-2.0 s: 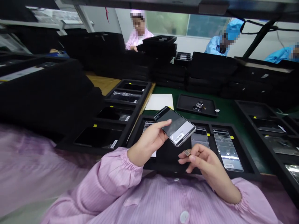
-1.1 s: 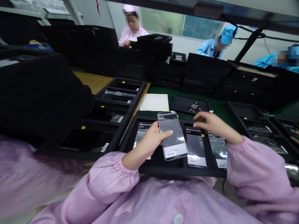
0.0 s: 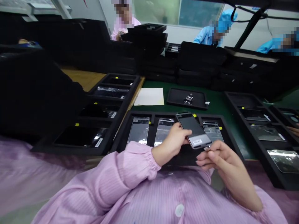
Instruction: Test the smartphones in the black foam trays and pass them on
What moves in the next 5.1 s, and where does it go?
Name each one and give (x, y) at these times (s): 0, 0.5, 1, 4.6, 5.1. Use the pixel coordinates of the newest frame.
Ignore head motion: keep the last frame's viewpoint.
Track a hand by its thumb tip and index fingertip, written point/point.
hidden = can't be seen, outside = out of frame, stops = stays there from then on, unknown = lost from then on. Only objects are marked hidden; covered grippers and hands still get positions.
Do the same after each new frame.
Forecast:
smartphone with barcode label: (193, 130) (186, 118) (183, 119) (192, 135) (192, 135)
smartphone with barcode label: (213, 133) (213, 133) (213, 133) (200, 122) (183, 128)
small SIM card tray: (207, 148) (199, 143) hidden hidden hidden
left hand: (193, 132)/(191, 126) (185, 121)/(181, 115) (185, 124)/(179, 116) (11, 65)/(16, 45) (186, 129)/(180, 122)
right hand: (207, 151)/(209, 154) (200, 143)/(203, 151) (190, 142)/(186, 142) unknown

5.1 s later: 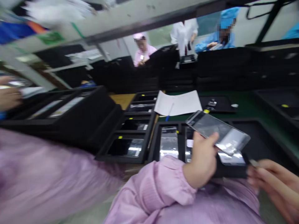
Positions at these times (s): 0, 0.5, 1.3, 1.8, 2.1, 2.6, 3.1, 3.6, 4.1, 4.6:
smartphone with barcode label: (218, 133) (214, 134) (223, 141) (221, 138) (225, 140) (281, 135) (255, 140) stops
small SIM card tray: (254, 163) (236, 158) hidden hidden hidden hidden hidden hidden hidden hidden
left hand: (219, 134)/(211, 127) (219, 134)/(212, 130) (228, 145)/(217, 136) (225, 141)/(215, 133) (230, 147)/(218, 129) (181, 142)/(178, 128) (156, 145)/(151, 133) (172, 157)/(172, 147) (159, 152)/(163, 142) (156, 145)/(142, 131)
right hand: (247, 164)/(246, 167) (239, 160)/(243, 169) (235, 168)/(229, 163) (232, 169)/(252, 142) (221, 162)/(235, 138) (264, 151)/outside (253, 153)/(289, 136) (215, 162)/(209, 150) (235, 153)/(230, 142) (231, 149)/(240, 133)

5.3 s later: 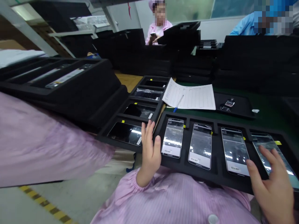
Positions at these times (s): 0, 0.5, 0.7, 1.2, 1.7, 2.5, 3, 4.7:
left hand: (157, 138)/(154, 123) (160, 138)/(162, 128) (160, 138)/(163, 128) (170, 136)/(165, 122) (177, 140)/(176, 129) (168, 143)/(176, 131) (167, 146)/(178, 137) (163, 143)/(167, 130)
right hand: (248, 163)/(259, 147) (245, 161)/(253, 146) (246, 161)/(255, 146) (241, 160)/(241, 147) (241, 160)/(238, 148) outside (283, 181)/(269, 166) unknown

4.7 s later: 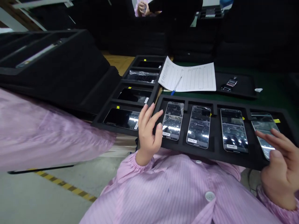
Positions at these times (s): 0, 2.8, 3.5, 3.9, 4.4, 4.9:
left hand: (160, 125)/(163, 112) (163, 119)/(161, 110) (169, 118)/(164, 109) (169, 118)/(166, 109) (169, 118)/(165, 108) (166, 119)/(161, 105)

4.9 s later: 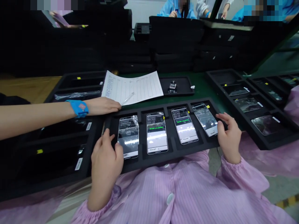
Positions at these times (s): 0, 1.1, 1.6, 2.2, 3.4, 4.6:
smartphone with barcode label: (156, 132) (156, 132) (156, 132) (156, 132) (156, 132) (150, 118)
small metal test plug: hidden hidden hidden hidden (183, 133) (178, 147)
left hand: (117, 142)/(108, 128) (119, 141)/(113, 127) (119, 142)/(115, 129) (129, 144)/(126, 129) (123, 141)/(116, 125) (152, 130)/(139, 115)
right hand: (220, 122)/(217, 116) (234, 126)/(225, 123) (239, 134)/(228, 126) (180, 140)/(174, 134) (185, 133)/(186, 139) (179, 148)/(182, 157)

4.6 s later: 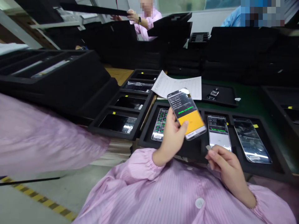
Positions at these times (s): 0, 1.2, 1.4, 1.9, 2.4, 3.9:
smartphone with barcode label: (186, 114) (187, 122) stops
smartphone with barcode label: (219, 133) (223, 129) (223, 128) (239, 119) (222, 134) (218, 131)
smartphone with barcode label: (251, 141) (251, 141) (251, 141) (251, 141) (251, 141) (272, 132)
small metal test plug: (208, 148) (274, 152) (267, 161) (265, 160) (264, 159) (275, 180)
left hand: (191, 123)/(182, 108) (232, 138)/(216, 119) (227, 132)/(223, 122) (244, 132)/(232, 116) (213, 126)/(208, 111) (274, 141)/(268, 130)
right hand: (210, 149)/(209, 159) (280, 154)/(264, 163) (270, 161)/(271, 175) (238, 153)/(234, 161) (266, 161)/(264, 168) (277, 164)/(270, 172)

